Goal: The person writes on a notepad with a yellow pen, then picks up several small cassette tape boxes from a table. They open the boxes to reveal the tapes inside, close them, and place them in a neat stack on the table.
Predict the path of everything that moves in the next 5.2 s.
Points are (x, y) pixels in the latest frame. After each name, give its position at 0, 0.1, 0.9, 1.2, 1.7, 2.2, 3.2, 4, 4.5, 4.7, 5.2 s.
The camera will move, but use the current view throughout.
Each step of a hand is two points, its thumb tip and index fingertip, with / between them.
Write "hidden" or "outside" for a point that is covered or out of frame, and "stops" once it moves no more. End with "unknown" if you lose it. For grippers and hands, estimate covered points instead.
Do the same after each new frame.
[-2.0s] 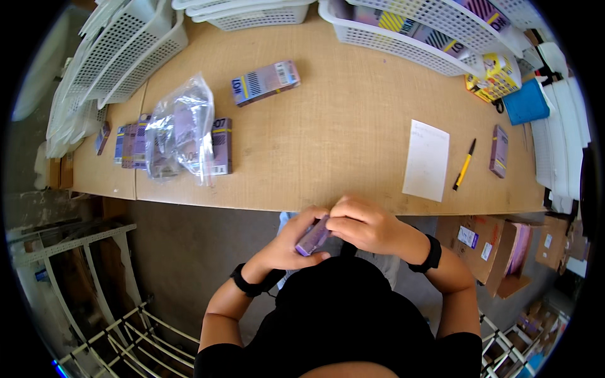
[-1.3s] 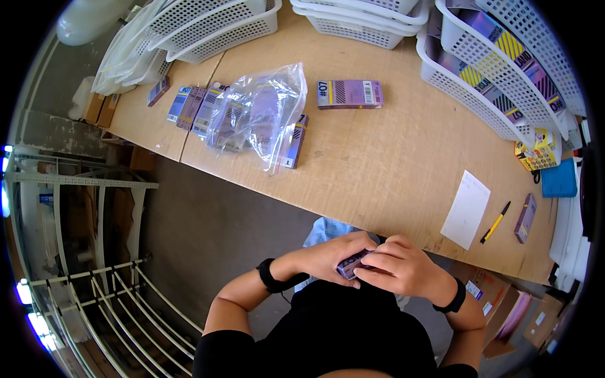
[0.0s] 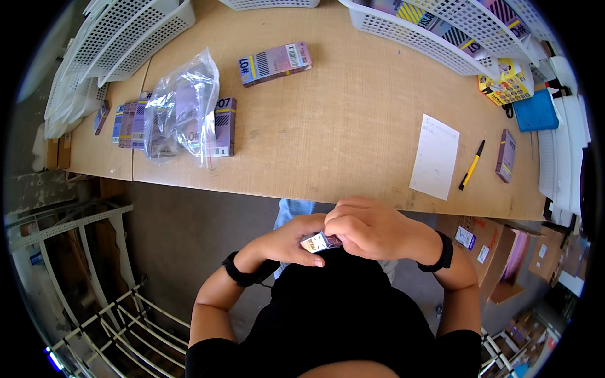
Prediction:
purple #07 box: (320, 243) (319, 245) (320, 254) (314, 250) (315, 244) (316, 243) (312, 239) (314, 249) (307, 258) (308, 251) (307, 241)
left hand: (321, 271)/(339, 235) (324, 273)/(339, 235) (319, 281)/(339, 247) (313, 279)/(333, 240) (317, 274)/(335, 235) (323, 269)/(335, 236) (309, 263)/(330, 226) (312, 273)/(332, 235) (305, 281)/(330, 252) (304, 275)/(328, 243) (307, 275)/(323, 219)
right hand: (338, 236)/(329, 232) (336, 240)/(330, 238) (338, 256)/(332, 251) (341, 249)/(334, 244) (339, 241)/(337, 235) (335, 238)/(341, 236) (343, 238)/(335, 231) (336, 253)/(335, 250) (339, 262)/(339, 262) (339, 262)/(342, 256) (327, 240)/(332, 234)

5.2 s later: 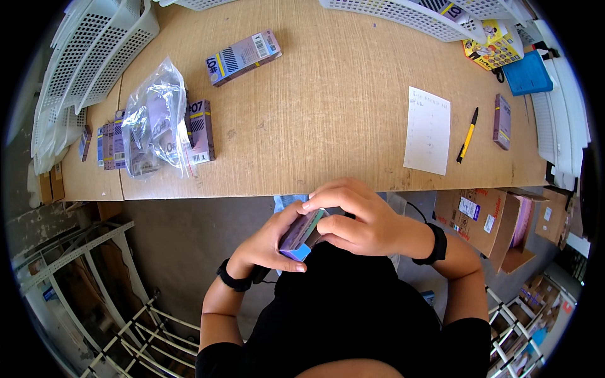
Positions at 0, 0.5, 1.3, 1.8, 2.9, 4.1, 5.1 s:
purple #07 box: (301, 237) (296, 234) (288, 237) (288, 223) (287, 210) (338, 189) (314, 224)
character card in clear sleeve: hidden hidden (315, 206) (346, 212) (308, 206) hidden hidden
left hand: (307, 272)/(316, 211) (305, 269)/(309, 210) (288, 267)/(321, 222) (308, 250)/(296, 198) (301, 220)/(276, 181) (320, 212)/(316, 186) (319, 227)/(320, 201)
right hand: (321, 235)/(325, 229) (321, 234)/(323, 232) (343, 200)/(336, 201) (366, 195)/(373, 205) (325, 231)/(316, 215) (371, 190)/(375, 166) (346, 247)/(342, 242)

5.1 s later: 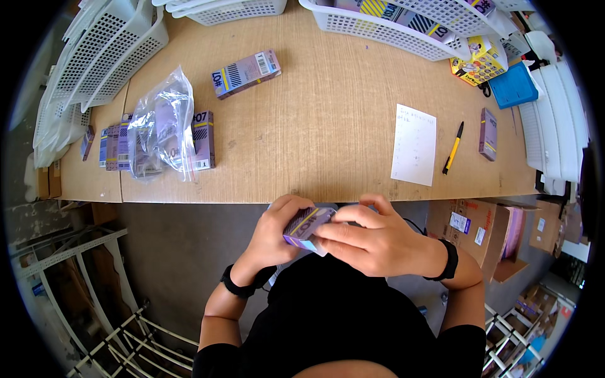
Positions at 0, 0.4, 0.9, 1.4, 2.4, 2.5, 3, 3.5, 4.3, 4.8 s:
purple #07 box: (305, 230) (307, 221) (302, 234) (303, 238) (302, 244) (303, 244) (303, 244) (298, 232) (398, 170) (448, 122)
character card in clear sleeve: hidden hidden (327, 222) (322, 195) (317, 205) (318, 204) (317, 204) (304, 209) hidden hidden
left hand: (310, 234)/(312, 209) (304, 226)/(306, 200) (311, 241)/(312, 212) (301, 258)/(317, 226) (302, 262)/(317, 234) (302, 261)/(316, 234) (303, 261)/(319, 235) (302, 261)/(317, 233) (316, 241)/(325, 209) (295, 233)/(297, 204)
right hand: (336, 250)/(332, 245) (343, 238)/(335, 233) (366, 231)/(351, 228) (354, 181)/(347, 175) (352, 187)/(341, 181) (351, 188)/(341, 181) (349, 189)/(340, 181) (333, 209)/(327, 199) (435, 157)/(439, 134) (466, 112)/(474, 100)

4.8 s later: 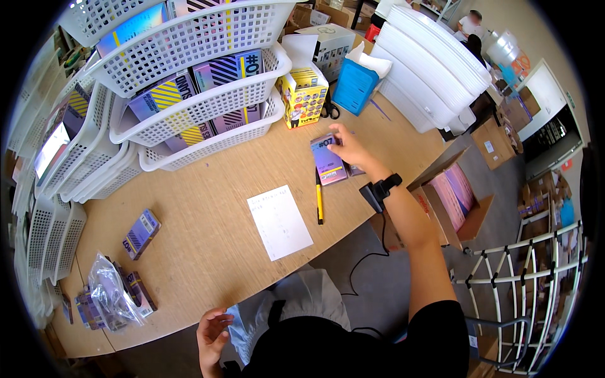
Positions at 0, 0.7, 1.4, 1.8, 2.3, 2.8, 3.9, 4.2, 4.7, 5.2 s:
purple #07 box: (328, 160) (241, 320) (228, 316) (239, 318) (221, 309) (206, 273) (319, 162) stops
character card in clear sleeve: hidden hidden hidden hidden (241, 301) (223, 296) (316, 155) stops
purple #07 box: (355, 168) (355, 168) (355, 168) (355, 168) (355, 168) (355, 168) (345, 139) (353, 145) (236, 298) (232, 319)
left hand: (227, 333)/(220, 312) (267, 342)/(258, 299) (243, 317)/(235, 297) (246, 323)/(239, 304) (204, 316)/(226, 295) (239, 314)/(224, 289) (221, 319)/(219, 305) (222, 317)/(220, 304) (254, 337)/(232, 280) (248, 321)/(224, 298)
right hand: (327, 146)/(329, 129) (253, 321)/(243, 317) (244, 310)/(233, 311) (262, 306)/(244, 315) (229, 279)/(221, 272) (225, 304)/(214, 261) (331, 149)/(340, 138) (350, 160)/(363, 135) (261, 313)/(229, 287) (239, 325)/(226, 327)

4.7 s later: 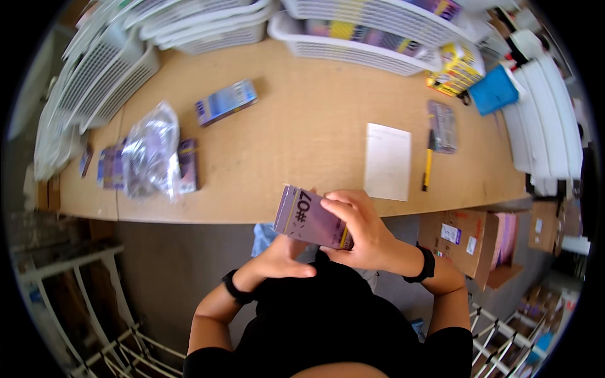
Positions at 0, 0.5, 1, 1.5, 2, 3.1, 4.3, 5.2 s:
purple #07 box: (442, 132) (442, 132) (442, 132) (442, 132) (442, 132) (442, 132) (442, 132) (402, 114)
character card in clear sleeve: (442, 125) (442, 125) (442, 125) (442, 125) (442, 125) (442, 125) (442, 125) (405, 104)
purple #07 box: (312, 217) (279, 240) (285, 229) (274, 226) (289, 245) (305, 256) (455, 144) (428, 111)
character card in clear sleeve: hidden hidden hidden (299, 218) (308, 186) (309, 224) (454, 130) (425, 101)
left hand: (315, 270)/(315, 196) (305, 247)/(298, 211) (297, 237)/(286, 207) (290, 235)/(277, 201) (290, 267)/(316, 233) (301, 229)/(301, 199) (252, 226)/(254, 207) (256, 228)/(259, 211)
right hand: (329, 245)/(325, 202) (307, 250)/(295, 246) (316, 244)/(293, 243) (337, 230)/(317, 227) (329, 171)/(329, 175) (306, 229)/(320, 174) (453, 132)/(466, 116) (404, 118)/(419, 98)

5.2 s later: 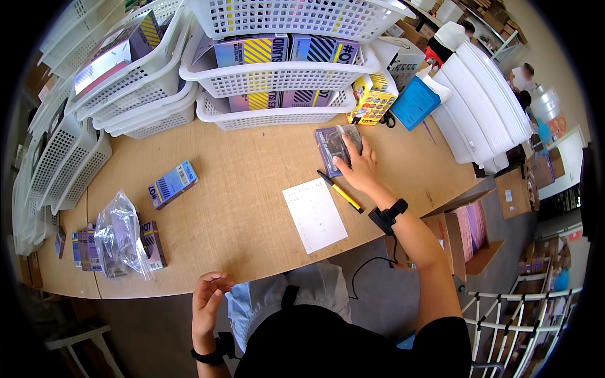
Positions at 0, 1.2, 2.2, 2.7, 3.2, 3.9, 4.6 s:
purple #07 box with barcode: (173, 184) (173, 184) (173, 184) (173, 184) (172, 187) (222, 286) (260, 287)
white note paper: (315, 215) (302, 222) (427, 159) (419, 163) stops
yellow and black pen: (340, 192) (320, 196) (439, 191) (437, 187) (434, 182) stops
left hand: (221, 291)/(220, 275) (214, 287)/(214, 273) (223, 290)/(220, 273) (213, 294)/(210, 278) (197, 298)/(189, 284) (230, 288)/(212, 269) (254, 305)/(245, 277)
right hand: (334, 160)/(344, 137) (310, 243)/(311, 210) (436, 169)/(437, 160) (284, 181)/(272, 159) (191, 171)/(199, 175) (242, 279)/(230, 273) (267, 288)/(261, 281)

